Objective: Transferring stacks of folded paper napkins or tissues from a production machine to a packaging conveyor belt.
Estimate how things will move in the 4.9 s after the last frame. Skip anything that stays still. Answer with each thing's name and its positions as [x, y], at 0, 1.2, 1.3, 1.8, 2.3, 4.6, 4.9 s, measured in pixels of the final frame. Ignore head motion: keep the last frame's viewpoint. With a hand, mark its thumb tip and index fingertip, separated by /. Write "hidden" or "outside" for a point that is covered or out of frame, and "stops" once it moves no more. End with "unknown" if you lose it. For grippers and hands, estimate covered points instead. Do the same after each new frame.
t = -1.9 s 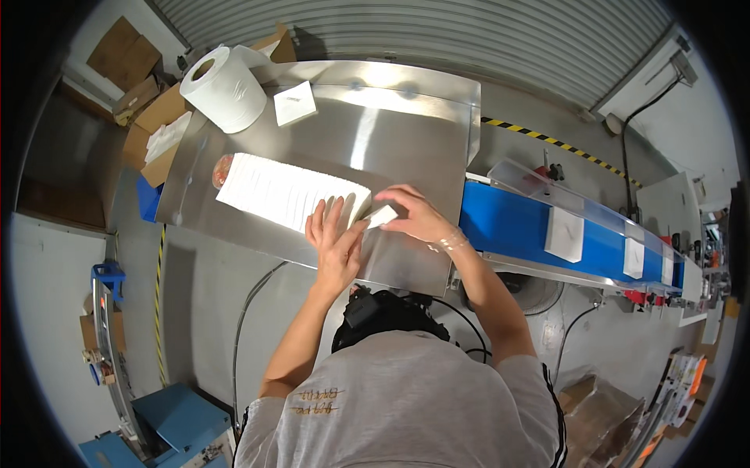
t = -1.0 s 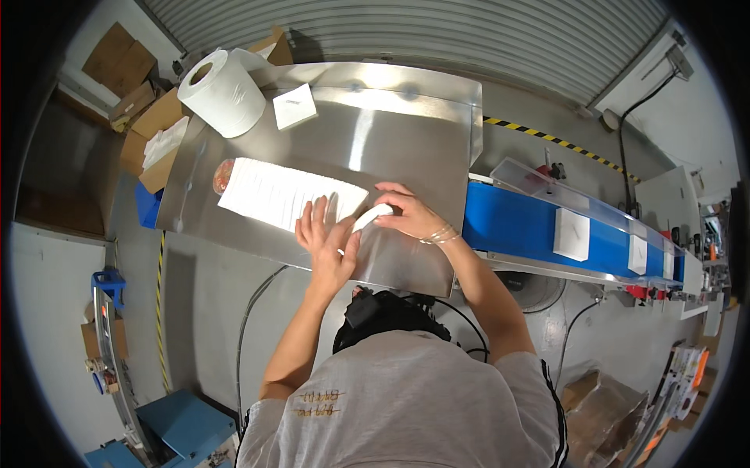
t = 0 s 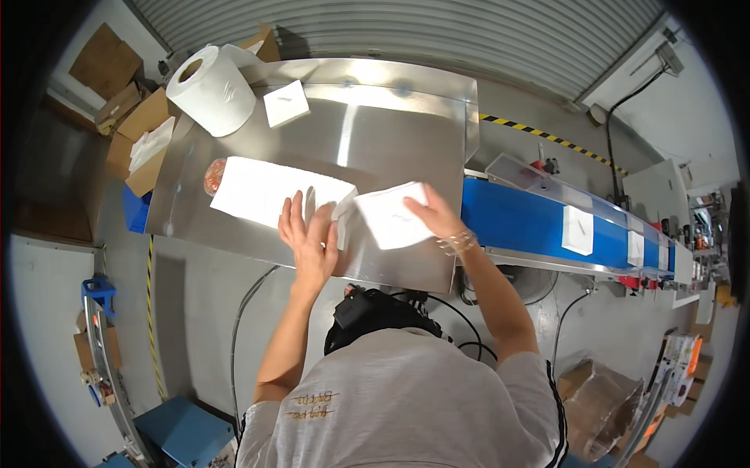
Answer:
long row of folded white napkins: [282, 197] [280, 193] [274, 192] [278, 194] [275, 193] [265, 186] [265, 189]
small white napkin stack: [395, 215] [606, 241] [606, 241] [606, 241] [606, 241] hidden hidden
small white napkin stack: hidden [500, 215] [588, 238] [588, 238] [588, 238] hidden hidden
small white napkin stack: hidden hidden [345, 202] [396, 207] [531, 220] hidden hidden
small white napkin stack: hidden hidden hidden hidden hidden [282, 194] [485, 205]
left hand: [334, 227]/[332, 210] [323, 226]/[327, 208] [322, 228]/[328, 211] [316, 222]/[315, 210] [316, 225]/[318, 206] [301, 217]/[298, 198] [291, 215]/[291, 197]
right hand: [406, 201]/[408, 188] [513, 202]/[530, 199] [475, 202]/[490, 186] [412, 202]/[414, 195] [523, 200]/[549, 190] [342, 205]/[344, 190] [507, 197]/[516, 202]

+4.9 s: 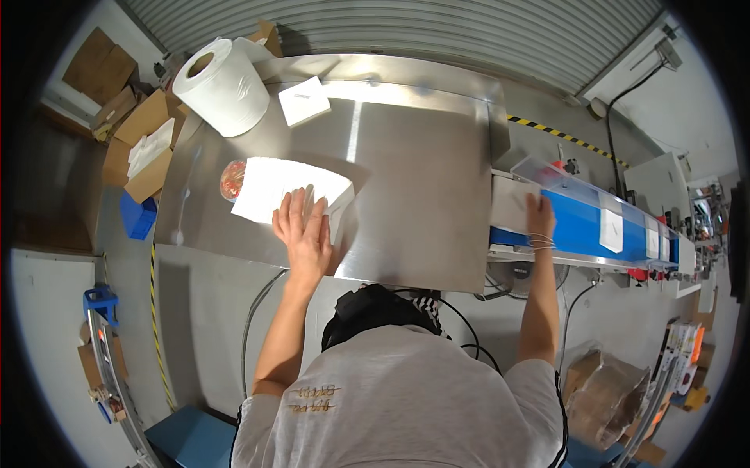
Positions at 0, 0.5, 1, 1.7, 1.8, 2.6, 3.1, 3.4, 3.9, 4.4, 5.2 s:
long row of folded white napkins: [292, 194] [289, 189] [286, 193] [286, 189] [282, 193] [282, 189] [276, 187] [276, 189] [268, 187] [270, 191] [273, 180]
small white napkin stack: [513, 205] [595, 224] [595, 224] [595, 224] [595, 224] [595, 224] hidden hidden hidden hidden hidden
small white napkin stack: hidden [380, 207] [520, 208] [662, 244] [662, 244] [662, 244] [662, 244] [662, 244] hidden hidden hidden
small white napkin stack: hidden hidden hidden [488, 203] [495, 203] [639, 239] [639, 239] [639, 239] [639, 239] hidden hidden
small white napkin stack: hidden hidden hidden hidden hidden [489, 207] [584, 223] [584, 223] [584, 223] [584, 223] hidden
small white napkin stack: hidden hidden hidden hidden hidden hidden [323, 199] [420, 201] [553, 213] stops
small white napkin stack: hidden hidden hidden hidden hidden hidden hidden hidden [265, 193] [438, 197] [677, 245]
left hand: [322, 221]/[322, 201] [329, 224]/[333, 208] [312, 219]/[315, 203] [299, 215]/[297, 197] [298, 215]/[297, 197] [288, 213]/[286, 193] [302, 218]/[306, 202] [283, 208]/[282, 188] [288, 214]/[295, 199] [273, 207]/[270, 186] [289, 209]/[280, 187]
right hand: [527, 195]/[535, 199] [354, 210]/[351, 187] [525, 198]/[551, 192] [492, 203]/[493, 192] [502, 201]/[508, 194] [497, 195]/[498, 192] [344, 206]/[339, 177] [436, 184]/[443, 182] [388, 192]/[391, 166] [456, 185]/[462, 187] [314, 195]/[313, 172]

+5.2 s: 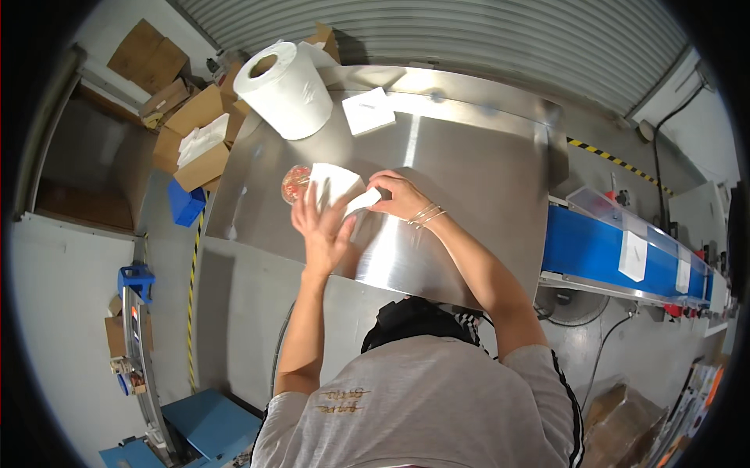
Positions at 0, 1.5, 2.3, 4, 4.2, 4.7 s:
long row of folded white napkins: [332, 190] [537, 252] [530, 251] [531, 260] [538, 257] [587, 286]
small white napkin stack: [363, 201] [673, 264] [673, 264] hidden hidden hidden
small white napkin stack: hidden [533, 258] [641, 257] [641, 257] hidden hidden
small white napkin stack: hidden hidden [662, 295] [701, 293] stops
small white napkin stack: hidden hidden hidden [518, 267] [521, 269] [625, 251]
left hand: [346, 219]/[338, 197] [469, 267]/[467, 244] [461, 267]/[476, 252] [460, 274]/[475, 258] [463, 273]/[475, 258] [492, 275]/[511, 265]
right hand: [371, 208]/[371, 184] [532, 245]/[535, 239] [486, 258]/[488, 232] [496, 273]/[500, 240] [501, 265]/[501, 245] [624, 236]/[633, 234]

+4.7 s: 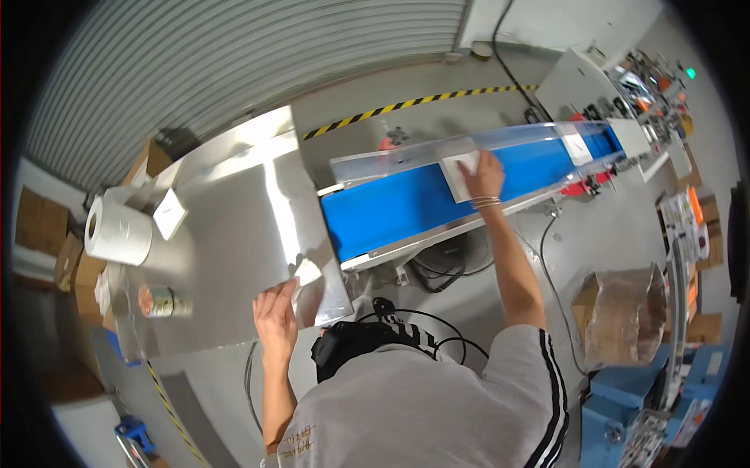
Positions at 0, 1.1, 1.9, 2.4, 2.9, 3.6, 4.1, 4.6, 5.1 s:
long row of folded white napkins: [306, 278] [496, 172] [583, 189] hidden hidden hidden hidden hidden hidden
small white napkin stack: [464, 175] [583, 151] hidden hidden hidden hidden hidden hidden hidden
left hand: [287, 297]/[294, 280] [354, 247]/[354, 235] [342, 315]/[350, 303] [339, 415]/[359, 408] [346, 461]/[357, 455] outside outside outside outside
right hand: [453, 163]/[467, 153] [505, 154]/[517, 151] [374, 306]/[375, 307] [356, 384]/[356, 378] [347, 458]/[353, 453] outside outside outside outside

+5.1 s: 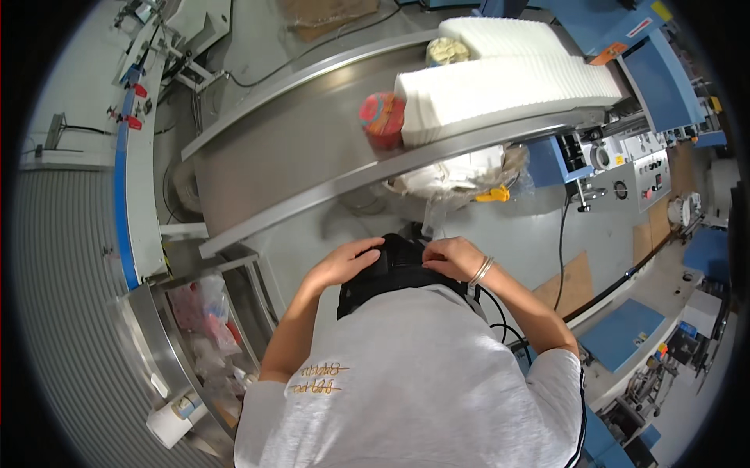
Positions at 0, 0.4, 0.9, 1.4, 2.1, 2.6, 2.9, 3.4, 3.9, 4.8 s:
long row of folded white napkins: [498, 97] [498, 97] [498, 97] [520, 87] [505, 83] [522, 90] [507, 88] [501, 96] stops
red can: [382, 121] [382, 121] [381, 115] [375, 125] [349, 120] [317, 99] stops
left hand: [375, 255]/[380, 242] [379, 245]/[370, 223] [372, 134]/[361, 108] [384, 148]/[368, 119] [354, 132]/[339, 103] [405, 148]/[388, 118] [416, 143]/[397, 113] [419, 142]/[381, 112] stops
right hand: [425, 265]/[428, 258] [409, 183]/[413, 176] [406, 82]/[417, 72] [392, 66]/[415, 66] [397, 146]/[394, 141] [428, 166]/[417, 149] [502, 151]/[499, 141] [557, 115]/[575, 106] [567, 110]/[579, 94] [570, 105]/[574, 96]

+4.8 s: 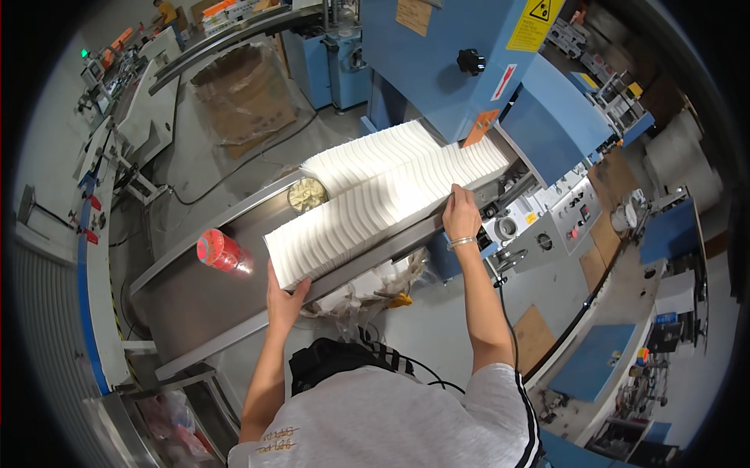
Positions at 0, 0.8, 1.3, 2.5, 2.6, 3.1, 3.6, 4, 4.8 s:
long row of folded white napkins: [367, 216] [360, 215] [366, 216] [237, 282] [236, 281] [241, 265] [246, 274] [234, 281] [206, 303]
red can: [220, 252] [220, 252] [220, 252] [220, 244] [219, 248] [279, 185] [430, 185] [414, 197] [414, 197]
left hand: [305, 281]/[272, 256] [285, 260]/[276, 255] [311, 247]/[301, 238] [197, 317]/[189, 310] [198, 318]/[189, 311] [188, 315]/[185, 305] [186, 317]/[186, 311] [185, 315]/[189, 307] [166, 326]/[172, 316]
right hand: [451, 197]/[454, 186] [439, 188]/[446, 186] [437, 187]/[450, 188] [221, 246]/[236, 212] [220, 254]/[230, 217] [285, 205]/[292, 151] [392, 191]/[397, 178] [290, 229]/[317, 218] [250, 275]/[271, 269]

